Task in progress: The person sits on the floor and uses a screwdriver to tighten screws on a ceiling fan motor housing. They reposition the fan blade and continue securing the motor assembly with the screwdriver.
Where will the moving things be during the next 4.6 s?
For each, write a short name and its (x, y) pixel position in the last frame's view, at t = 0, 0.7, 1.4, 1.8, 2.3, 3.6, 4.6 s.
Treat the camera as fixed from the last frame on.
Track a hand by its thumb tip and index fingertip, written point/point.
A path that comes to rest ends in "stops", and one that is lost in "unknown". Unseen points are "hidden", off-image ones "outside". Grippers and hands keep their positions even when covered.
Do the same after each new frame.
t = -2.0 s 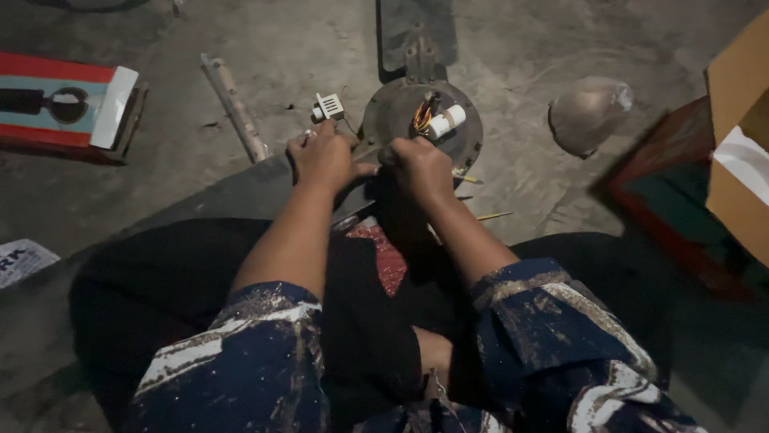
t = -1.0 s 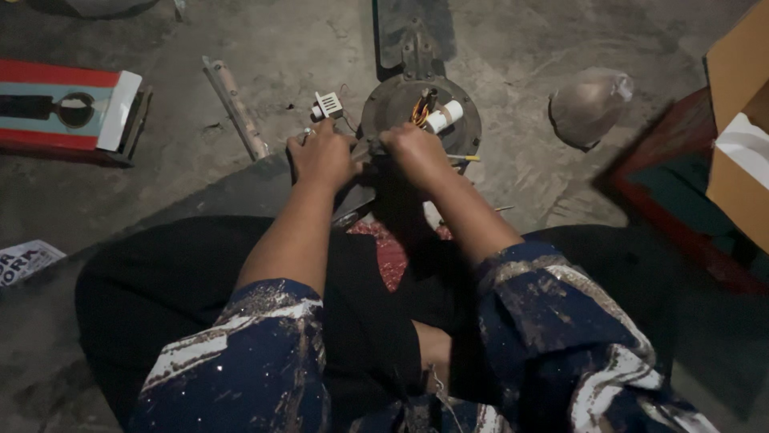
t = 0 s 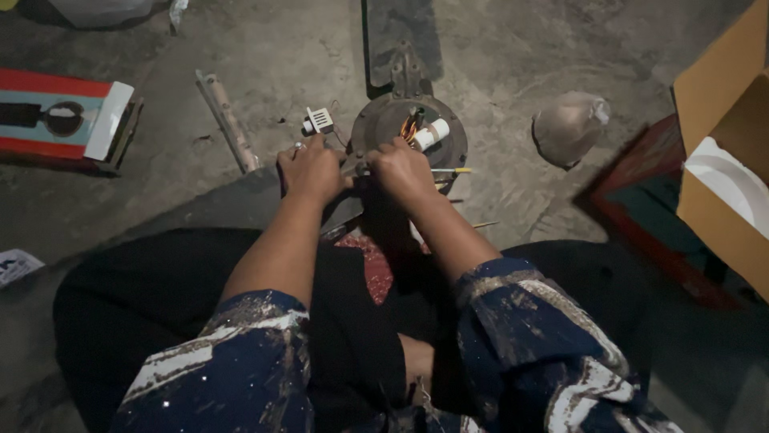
black-handled screwdriver: (413, 170) (412, 171) (441, 130) (433, 127) (418, 129) (386, 134) (384, 117)
left hand: (351, 187)/(345, 161) (354, 188)/(341, 165) (362, 189)/(342, 167) (362, 189)/(340, 168) (361, 180)/(332, 165) (358, 175)/(336, 163) (354, 172)/(330, 158)
right hand: (379, 168)/(375, 165) (379, 172)/(378, 167) (421, 121)/(441, 132) (425, 108)/(437, 112) (416, 120)/(429, 105) (375, 123)/(392, 107) (364, 100)/(391, 107)

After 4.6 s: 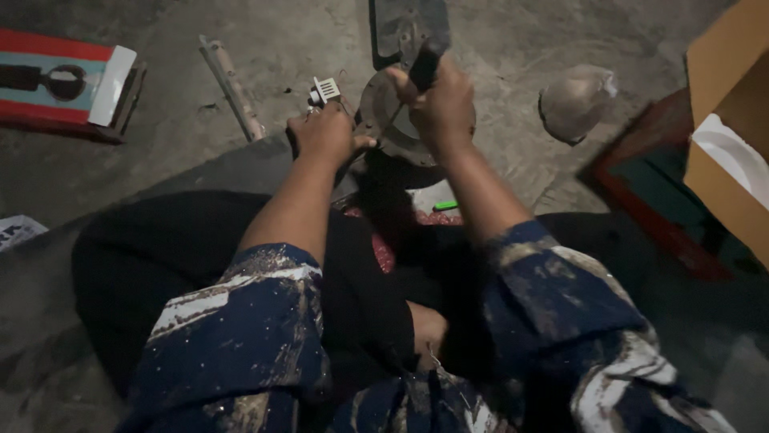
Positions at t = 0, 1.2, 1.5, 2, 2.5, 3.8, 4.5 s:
black-handled screwdriver: (411, 91) (450, 74) (504, 64) (441, 140) (436, 145) (432, 140) (408, 144)
left hand: (373, 149)/(348, 134) (378, 153)/(353, 133) (382, 142)/(376, 108) (375, 164)/(353, 137) (371, 166)/(349, 141) (378, 165)/(360, 121) (356, 137)/(365, 124)
right hand: (392, 73)/(419, 82) (433, 82)/(442, 63) (481, 63)/(500, 47) (430, 150)/(434, 133) (424, 151)/(425, 128) (416, 149)/(420, 128) (392, 149)/(397, 140)

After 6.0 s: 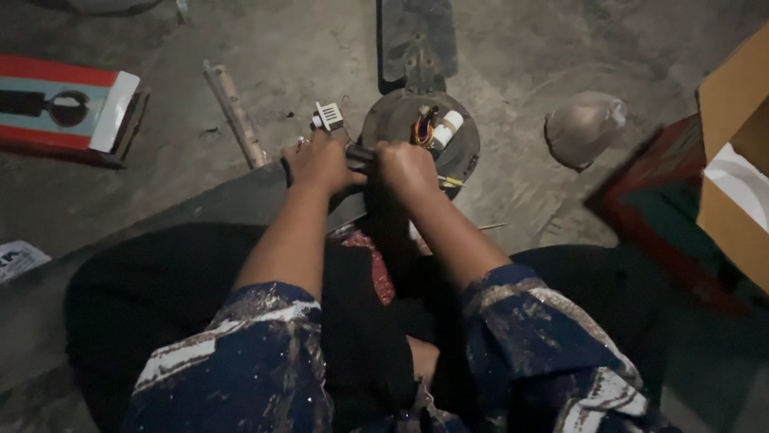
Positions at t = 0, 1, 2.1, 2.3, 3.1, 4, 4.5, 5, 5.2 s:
black-handled screwdriver: (402, 167) (400, 172) (414, 168) (418, 166) (414, 161) stops
left hand: (362, 183)/(345, 139) (361, 183)/(339, 129) (354, 169)/(349, 145) (351, 166)/(347, 145) (345, 168)/(348, 147) (335, 162)/(346, 146) (337, 161)/(346, 143) (357, 177)/(343, 148) (359, 179)/(347, 143)
right hand: (384, 156)/(387, 157) (382, 163)/(391, 163) (399, 158)/(393, 156) (398, 164)/(397, 162) (394, 166)/(381, 159) (389, 156)/(382, 156) stops

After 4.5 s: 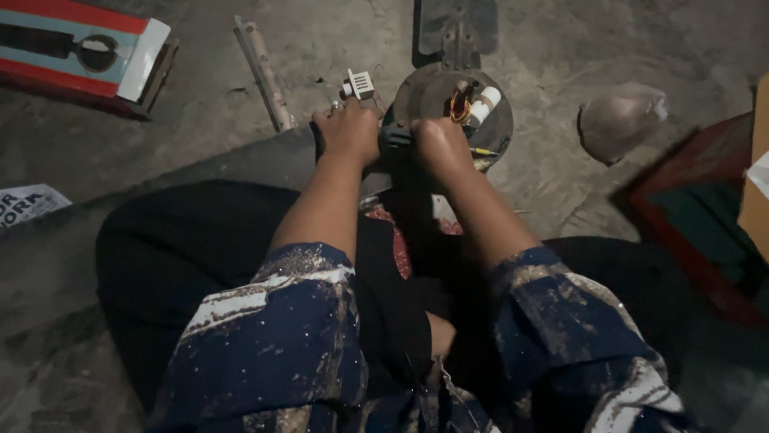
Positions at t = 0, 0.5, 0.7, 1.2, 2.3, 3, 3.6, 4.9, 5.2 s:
black-handled screwdriver: (441, 144) (445, 148) (442, 147) (451, 144) (449, 138) (444, 136) (452, 137) (456, 143) (456, 143)
long dark grey fan blade: (199, 173) (202, 174) (202, 173) (203, 170) (204, 170) (203, 167) (205, 168) (288, 167) (289, 169)
left hand: (367, 137)/(377, 119) (388, 154)/(375, 124) (389, 157)/(379, 119) (387, 146)/(377, 116) (379, 133)/(380, 111) (366, 134)/(375, 119) (385, 141)/(382, 113) (395, 156)/(376, 100) (386, 203)/(390, 119)
right hand: (421, 137)/(416, 137) (420, 134)/(421, 137) (422, 133)/(423, 136) (432, 134)/(429, 133) (428, 135)/(420, 131) (422, 134)/(421, 131) (428, 132)/(412, 127) (429, 134)/(422, 131) (429, 141)/(433, 138)

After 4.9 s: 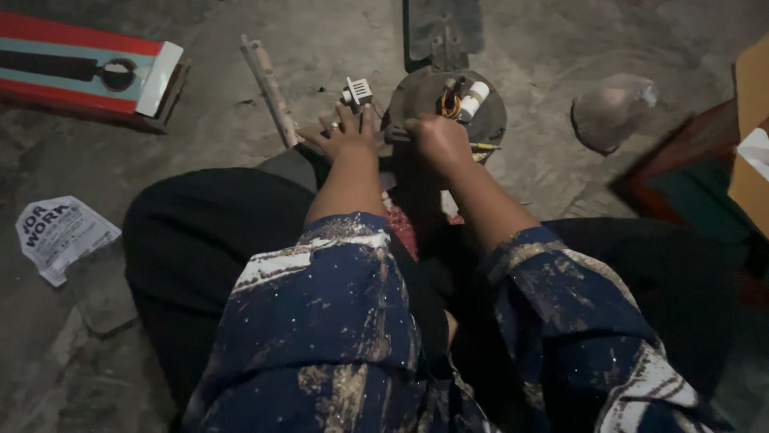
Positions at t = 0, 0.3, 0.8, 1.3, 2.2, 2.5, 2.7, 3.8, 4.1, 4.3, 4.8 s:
black-handled screwdriver: (442, 141) (443, 141) (467, 126) (458, 133) (452, 145) (451, 144) (448, 142) (444, 132) stops
long dark grey fan blade: (282, 166) (284, 167) (222, 167) stops
left hand: (384, 155)/(365, 102) (376, 198)/(379, 120) (391, 121)/(365, 110) (388, 124)/(374, 110) (375, 177)/(385, 115) (375, 154)/(384, 113) (375, 147)/(386, 111) (379, 187)/(386, 111) stops
right hand: (416, 133)/(410, 130) (416, 140)/(420, 137) (449, 135)/(453, 120) (433, 133)/(440, 113) (420, 137)/(431, 131) (427, 136)/(435, 130) (425, 137)/(428, 133) (422, 131)/(416, 126) (421, 132)/(412, 127) (421, 132)/(421, 130) (419, 128)/(422, 131)

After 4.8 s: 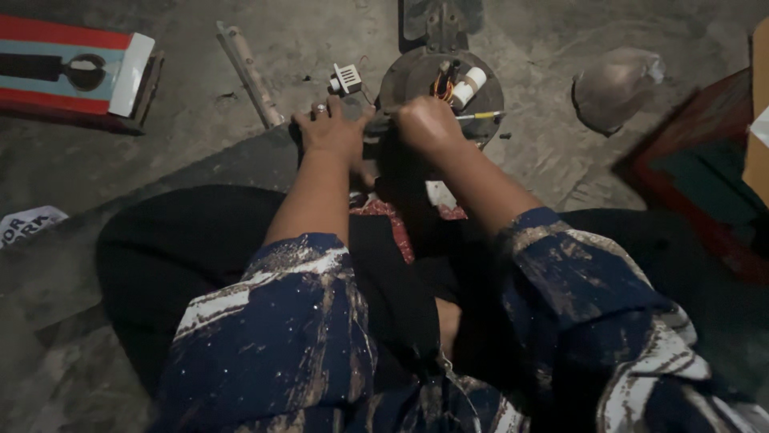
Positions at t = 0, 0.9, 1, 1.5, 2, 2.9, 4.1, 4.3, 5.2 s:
black-handled screwdriver: (433, 120) (430, 127) (432, 128) (432, 119) (433, 127) (455, 118) (462, 91) (462, 90) (451, 75)
right hand: (408, 122)/(412, 125) (403, 126)/(400, 125) (408, 131)/(404, 128) (403, 125)/(405, 127) (403, 128)/(402, 122) (447, 116)/(444, 95) (438, 91)/(443, 87) (435, 90)/(440, 86) (429, 62)/(430, 91)

